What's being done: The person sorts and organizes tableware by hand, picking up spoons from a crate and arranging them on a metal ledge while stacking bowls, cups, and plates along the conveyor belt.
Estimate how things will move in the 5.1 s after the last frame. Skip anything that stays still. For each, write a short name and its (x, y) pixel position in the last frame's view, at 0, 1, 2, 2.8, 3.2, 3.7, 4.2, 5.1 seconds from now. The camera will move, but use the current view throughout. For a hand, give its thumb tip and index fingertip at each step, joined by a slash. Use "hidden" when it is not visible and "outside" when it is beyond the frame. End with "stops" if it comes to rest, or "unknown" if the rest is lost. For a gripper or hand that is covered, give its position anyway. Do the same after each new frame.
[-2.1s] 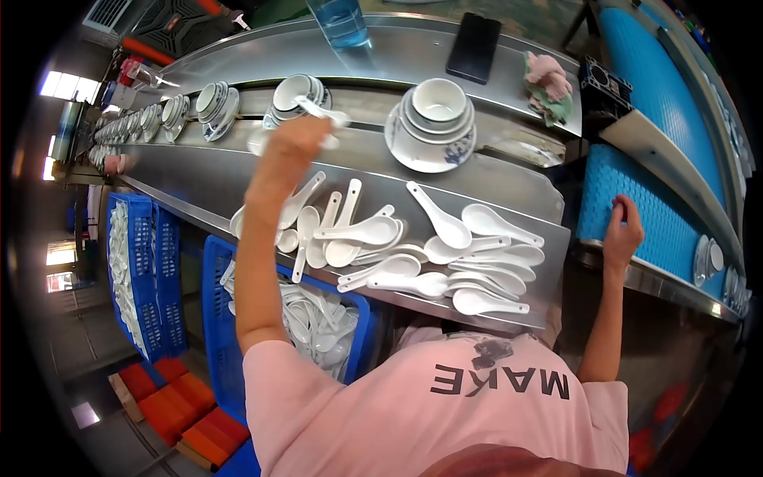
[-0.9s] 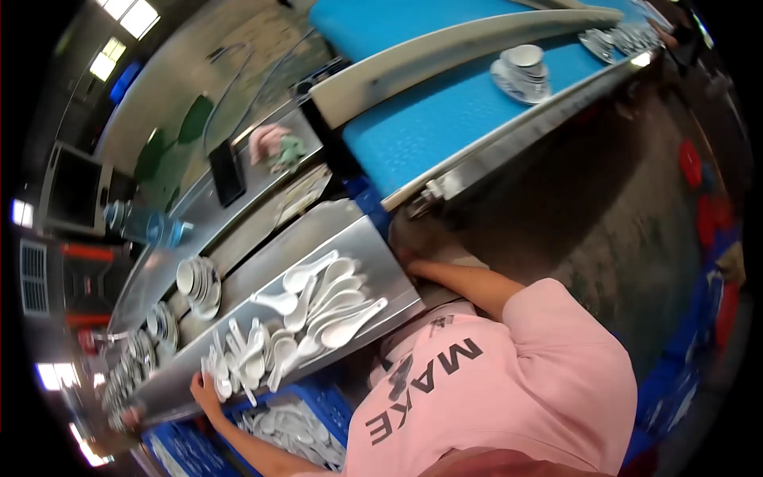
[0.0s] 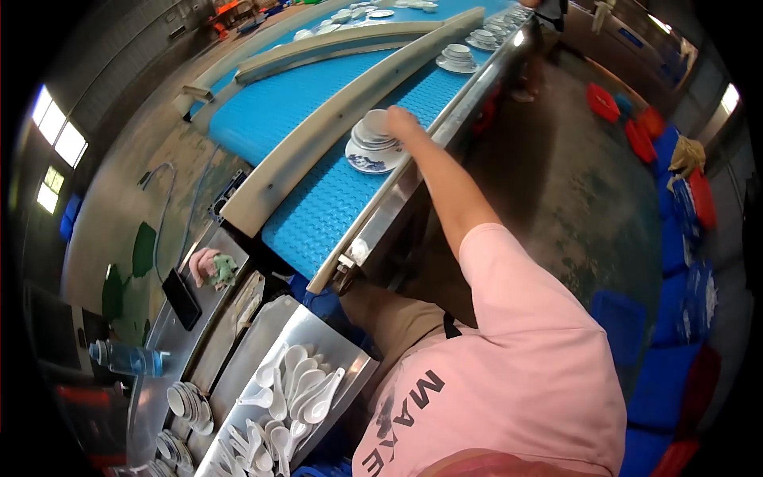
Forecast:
stacked plate, bowls and cup set: (376, 141) (216, 366) stops
stacked plate, bowls and cup set: (457, 58) (457, 58) (457, 58) (457, 58) (457, 58) (457, 58) (396, 118) (396, 119)
white ceramic spoon: (256, 398) (256, 398) (252, 362) (259, 327) hidden hidden hidden hidden
right hand: (389, 126)/(391, 116) (208, 348)/(201, 338) (257, 366)/(252, 361) (264, 332)/(259, 328) (376, 150)/(373, 139) (378, 150)/(384, 139) (370, 156)/(366, 138) (373, 154)/(365, 141)

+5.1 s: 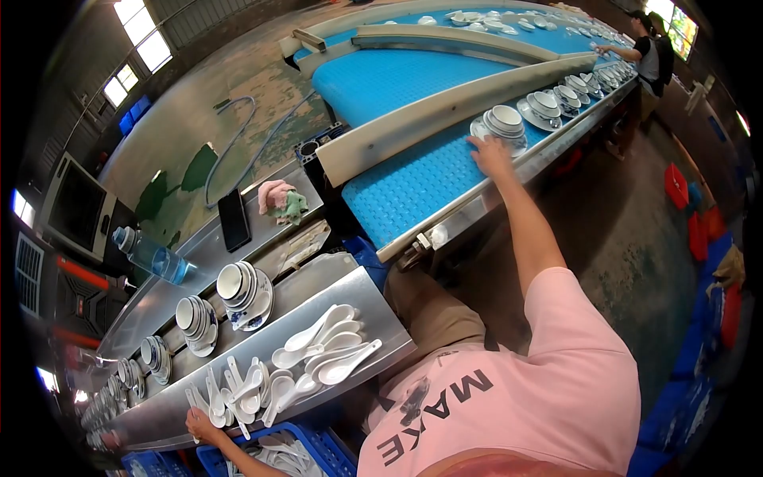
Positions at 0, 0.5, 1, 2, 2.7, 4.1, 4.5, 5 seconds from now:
stacked plate, bowls and cup set: (501, 129) (501, 129) (494, 131) (466, 150) (466, 150) (263, 285) (195, 325) (195, 325)
stacked plate, bowls and cup set: (541, 110) (541, 110) (541, 110) (541, 110) (541, 110) (541, 110) (420, 180) (291, 266)
white ceramic spoon: (249, 380) (249, 380) (249, 380) (249, 380) (249, 380) (249, 380) (249, 380) (257, 364)
left hand: (193, 408)/(189, 410) (193, 408)/(189, 410) (193, 408)/(189, 410) (191, 409)/(190, 410) (192, 407)/(191, 409) (194, 406)/(193, 408) (193, 393)/(187, 388) (265, 373)/(251, 353)
right hand: (474, 152)/(470, 138) (475, 152)/(470, 138) (472, 156)/(463, 141) (385, 324)/(381, 320) (556, 450)/(521, 471) (308, 246)/(302, 237) (430, 142)/(416, 136) (361, 213)/(353, 208)

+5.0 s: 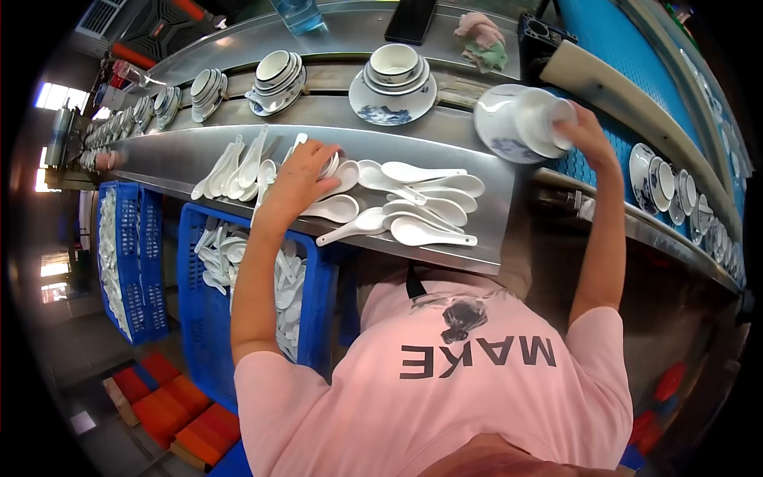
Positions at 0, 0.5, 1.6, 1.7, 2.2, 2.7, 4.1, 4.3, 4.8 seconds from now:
stacked plate, bowls and cup set: (525, 123) (466, 97) stops
stacked plate, bowls and cup set: (652, 181) (652, 181) (526, 126) (506, 124) (462, 115) stops
stacked plate, bowls and cup set: (682, 197) (682, 197) (682, 197) (682, 197) (682, 197) (594, 157) (477, 114) stops
stacked plate, bowls and cup set: (701, 219) (701, 219) (701, 219) (701, 219) (701, 219) (701, 219) (612, 167) (603, 166) (549, 141)
white ceramic spoon: (415, 173) (415, 173) (415, 173) (415, 173) (415, 173) (415, 173) (415, 173) (431, 170) (410, 153)
white ceramic spoon: (327, 162) (320, 125) hidden hidden hidden hidden hidden hidden hidden
white ceramic spoon: hidden (335, 157) (361, 140) (362, 141) (348, 122) hidden hidden hidden hidden
left hand: (334, 180)/(337, 149) (329, 136)/(316, 118) (370, 154)/(369, 123) (369, 156)/(368, 125) (342, 119)/(325, 107) (356, 142)/(350, 127) (397, 170)/(387, 164) (398, 176)/(388, 169) (371, 151)/(370, 153)
right hand: (559, 126)/(551, 112) (562, 115)/(555, 101) (553, 126)/(549, 109) (534, 117)/(529, 101) (521, 108)/(518, 98) (613, 149)/(615, 142) (631, 153)/(634, 145) (629, 171)/(634, 161) (576, 147)/(575, 132)

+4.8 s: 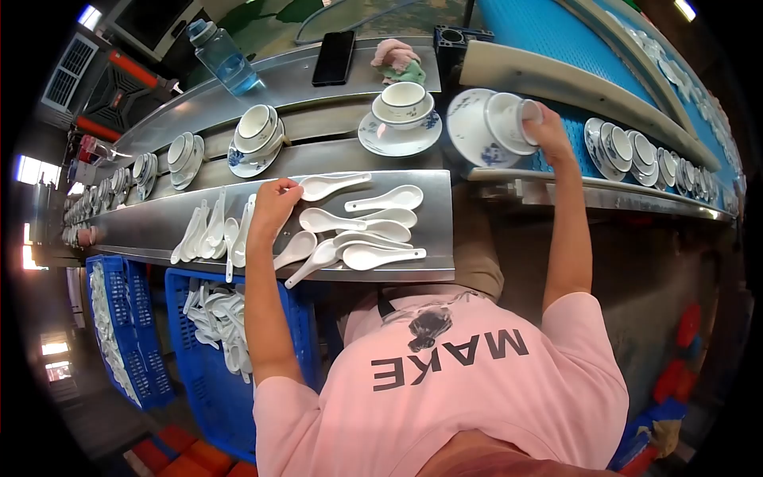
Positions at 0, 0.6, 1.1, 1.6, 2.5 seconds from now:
stacked plate, bowls and cup set: (495, 126) (418, 129) (421, 123) stops
stacked plate, bowls and cup set: (609, 148) (609, 148) (583, 141) (549, 132) (389, 127)
white ceramic spoon: (328, 185) (332, 140) stops
white ceramic spoon: (391, 199) (391, 199) (356, 186) (339, 187) (310, 145)
left hand: (299, 191)/(300, 192) (326, 180)/(323, 180) (320, 186)/(322, 188) (301, 173)/(302, 178) (276, 151)/(278, 151)
right hand: (522, 124)/(518, 109) (445, 118)/(448, 108) (592, 121)/(588, 105) (552, 121)/(555, 105) (437, 101)/(435, 85)

